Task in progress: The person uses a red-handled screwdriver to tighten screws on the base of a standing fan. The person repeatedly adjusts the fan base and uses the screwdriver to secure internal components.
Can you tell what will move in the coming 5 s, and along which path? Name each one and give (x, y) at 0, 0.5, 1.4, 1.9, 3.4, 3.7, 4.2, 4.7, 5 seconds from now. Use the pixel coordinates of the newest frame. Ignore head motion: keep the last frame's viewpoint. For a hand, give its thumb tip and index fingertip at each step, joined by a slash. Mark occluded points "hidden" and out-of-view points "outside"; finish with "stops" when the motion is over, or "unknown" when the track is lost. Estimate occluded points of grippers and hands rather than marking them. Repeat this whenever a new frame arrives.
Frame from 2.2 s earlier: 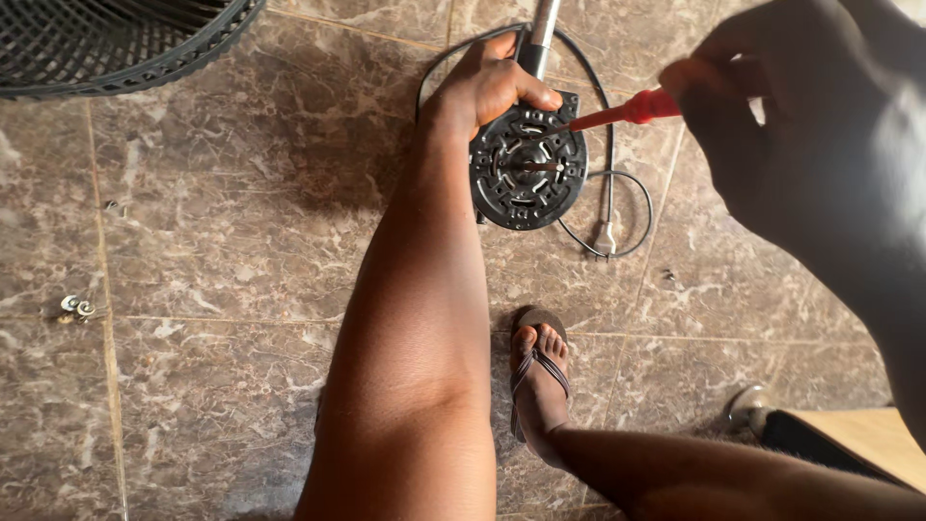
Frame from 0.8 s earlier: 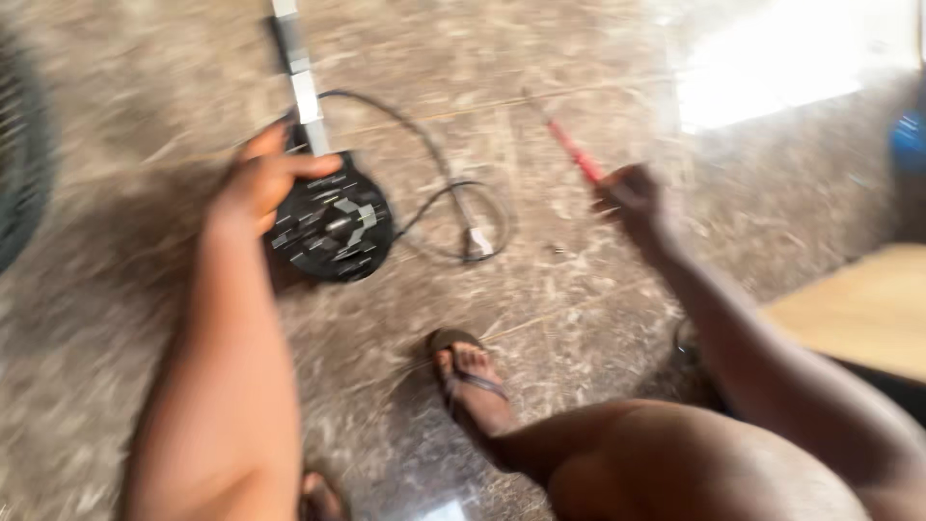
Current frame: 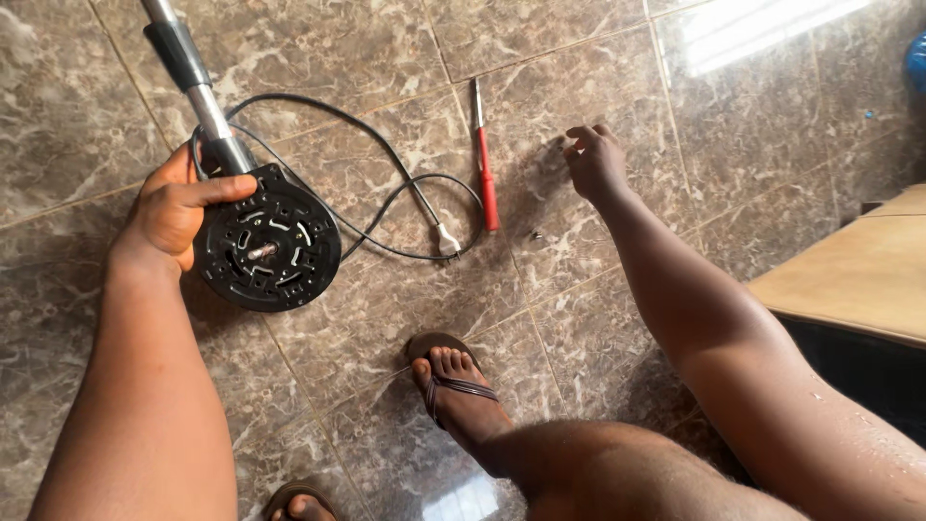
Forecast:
small metal screw: (567, 140) (564, 158) hidden hidden (255, 288) (259, 289) (263, 287) stops
left hand: (250, 176)/(238, 144) (240, 181)/(226, 137) (249, 191)/(231, 149) (254, 197)/(225, 140) (279, 285)/(277, 281) (279, 284)/(274, 282) stops
right hand: (572, 146)/(572, 134) (567, 132)/(575, 129) (287, 280)/(280, 261) (287, 283)/(276, 248) (286, 274)/(262, 232) (288, 275)/(276, 238) (289, 272)/(310, 251) (291, 274)/(303, 239) (337, 238)/(354, 222)

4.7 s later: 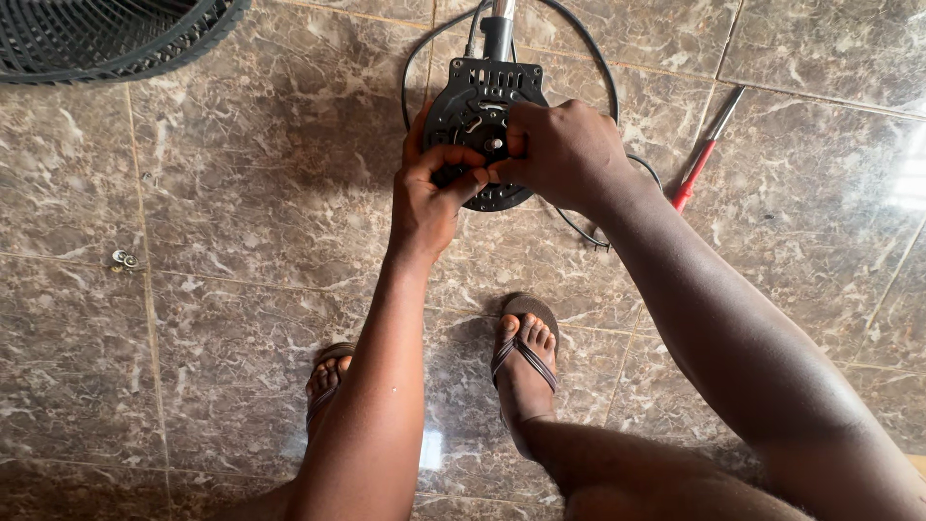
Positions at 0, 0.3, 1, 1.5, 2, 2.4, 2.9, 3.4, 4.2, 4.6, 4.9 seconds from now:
red-handled screwdriver: (702, 161) (702, 161) (692, 171) (735, 138) (601, 167) (602, 191) (614, 184) (680, 192) (568, 204) (548, 180) (578, 182)
black fan motor housing on metal pole: (488, 136) (486, 137) (493, 139) (497, 135) (501, 136) (505, 140) (505, 139) (509, 137) (505, 135) stops
small metal screw: (488, 169) (484, 169) (493, 163) (494, 164) (501, 164) stops
left hand: (483, 173)/(477, 166) (481, 176)/(477, 166) (493, 172)/(484, 168) (499, 171)/(487, 173) (507, 169)/(494, 172) (509, 174)/(495, 171) (508, 177)/(496, 171) (498, 179)/(498, 168) (495, 174)/(492, 162) (502, 171)/(500, 156) (505, 169)/(499, 161)
right hand: (494, 175)/(524, 151) (546, 166)/(567, 159) (683, 200)/(696, 203) (725, 183)/(739, 178) (630, 212)/(643, 192) (629, 234)/(643, 212) (641, 233)/(654, 214) (765, 224)/(746, 227) (612, 190)/(609, 209) (599, 175)/(606, 190) (629, 169)/(628, 196)

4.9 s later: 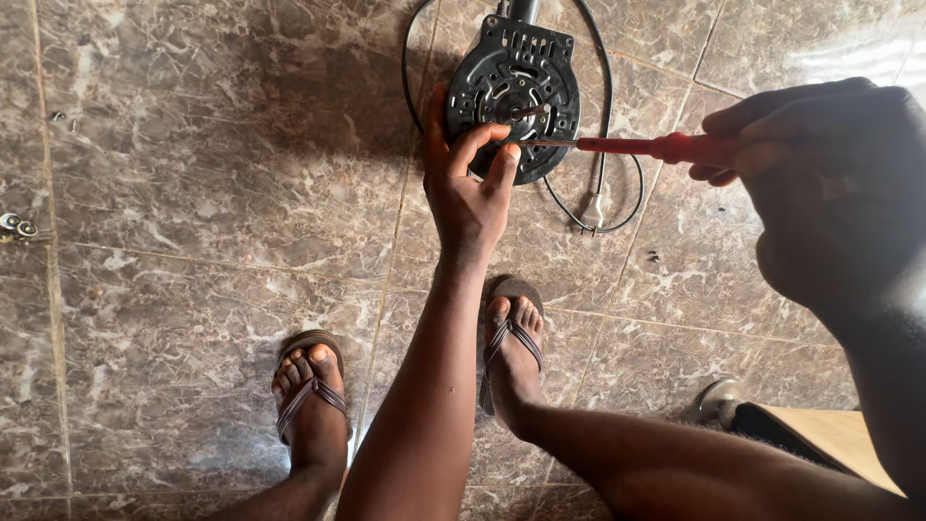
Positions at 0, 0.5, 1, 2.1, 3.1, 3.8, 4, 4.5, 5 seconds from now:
red-handled screwdriver: (658, 148) (656, 153) (658, 152) (686, 133) (679, 135) (676, 137) (676, 133) (685, 135) (687, 129)
right hand: (737, 130)/(721, 160) (750, 140)/(732, 163) (752, 142)/(728, 161) (761, 143)/(743, 130) (790, 129)/(766, 133) (781, 119)/(750, 130) (786, 118)/(755, 131) (801, 117)/(767, 127) (808, 117)/(779, 123)

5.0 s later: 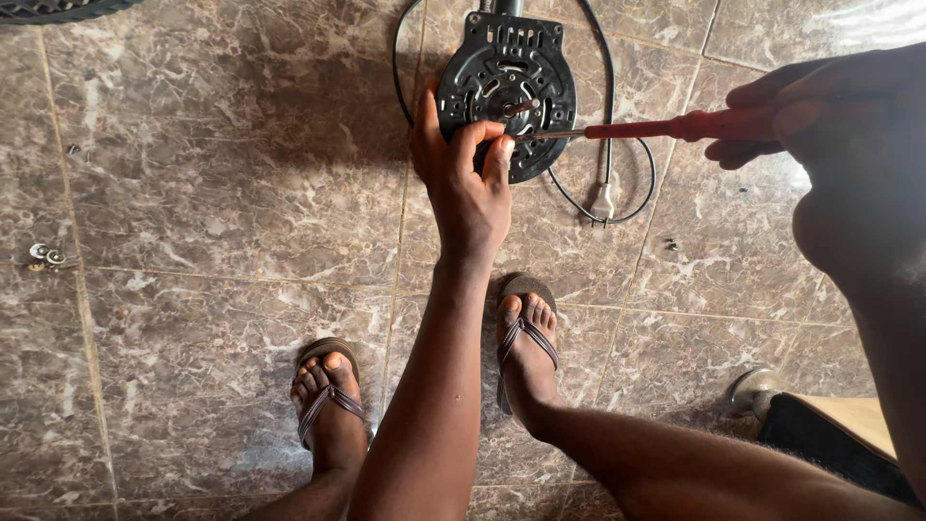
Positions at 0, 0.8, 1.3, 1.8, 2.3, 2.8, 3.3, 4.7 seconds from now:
red-handled screwdriver: (674, 127) (665, 136) (662, 143) (649, 149) (639, 165) (630, 158) (641, 153) (651, 144)
left hand: (509, 142)/(499, 139) (511, 142)/(508, 134) (512, 140)/(510, 129) (514, 138)/(512, 131) (514, 138)/(511, 129) (515, 141)/(512, 129) (513, 146)/(515, 129) (516, 134)/(520, 128)
right hand: (796, 110)/(768, 116) (783, 120)/(758, 120) (766, 119)/(741, 132) (731, 137)/(721, 140) (712, 151)/(725, 149) (675, 159)/(702, 149) (724, 145)/(755, 141) (734, 135)/(746, 160)

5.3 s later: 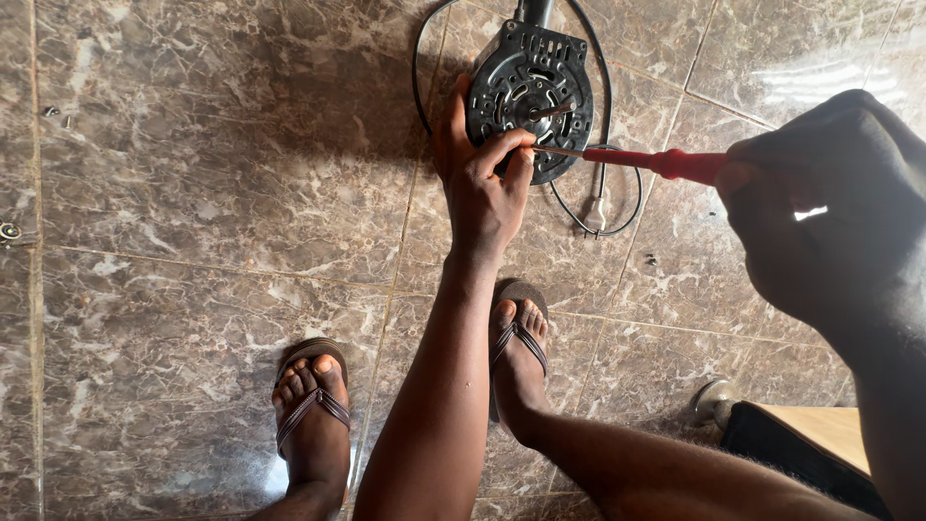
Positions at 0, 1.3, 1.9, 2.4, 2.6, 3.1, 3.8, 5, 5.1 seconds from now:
red-handled screwdriver: (658, 162) (630, 147) (613, 144) (539, 83) (546, 114) (583, 133) (609, 138) (621, 113) (640, 122)
left hand: (526, 145)/(528, 142) (531, 149)/(528, 139) (538, 142)/(531, 133) (534, 135)/(530, 121) (532, 140)/(531, 128) (536, 138)/(532, 128) (544, 139)/(534, 129) stops
right hand: (732, 164)/(748, 161) (689, 125)/(724, 109) (691, 156)/(714, 90) (572, 171)/(558, 3) (571, 137)/(573, 72) (633, 165)/(648, 95) (651, 163)/(724, 137) (684, 145)/(695, 105) (663, 155)/(673, 112)

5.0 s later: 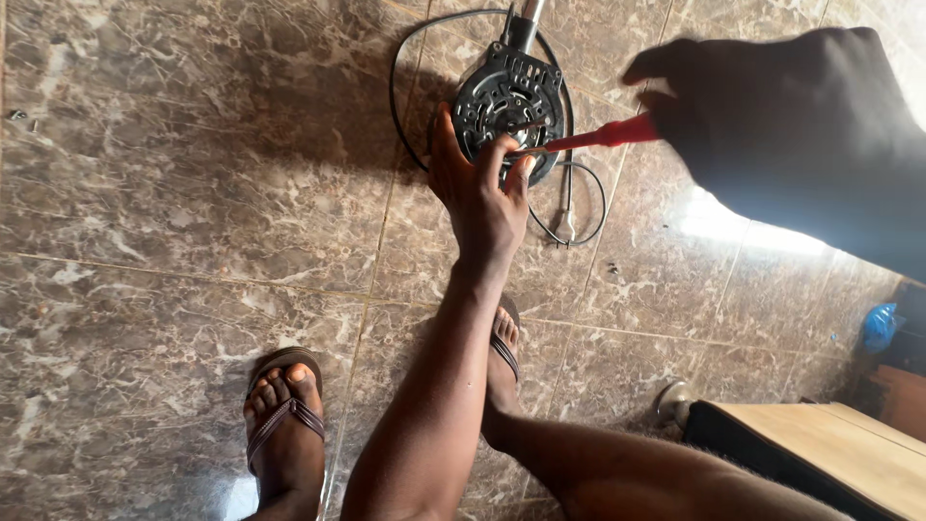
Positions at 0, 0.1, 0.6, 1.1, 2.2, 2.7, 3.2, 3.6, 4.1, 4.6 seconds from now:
red-handled screwdriver: (603, 136) (622, 143) (602, 138) (593, 134) (607, 167) (606, 162) (607, 163) (655, 201) (576, 220) (576, 220)
black fan motor housing on metal pole: (508, 119) (518, 125) (519, 127) (504, 126) (520, 130) (515, 132) (508, 134) (495, 140) (501, 155) (534, 133)
left hand: (530, 159)/(518, 152) (530, 160)/(521, 156) (526, 161)/(521, 155) (528, 161)/(516, 153) (537, 171)/(504, 133) (533, 176)/(498, 137) (518, 178)/(489, 142) (490, 170)/(473, 157) (490, 181)/(480, 171) (541, 160)/(525, 144)
right hand: (659, 163)/(665, 130) (645, 170)/(649, 135) (640, 159)/(667, 123) (644, 156)/(690, 129) (633, 196)/(653, 159) (626, 174)/(645, 143) (651, 151)/(668, 148) (674, 225)/(669, 241) (629, 246)/(632, 246) (621, 236)/(614, 238)

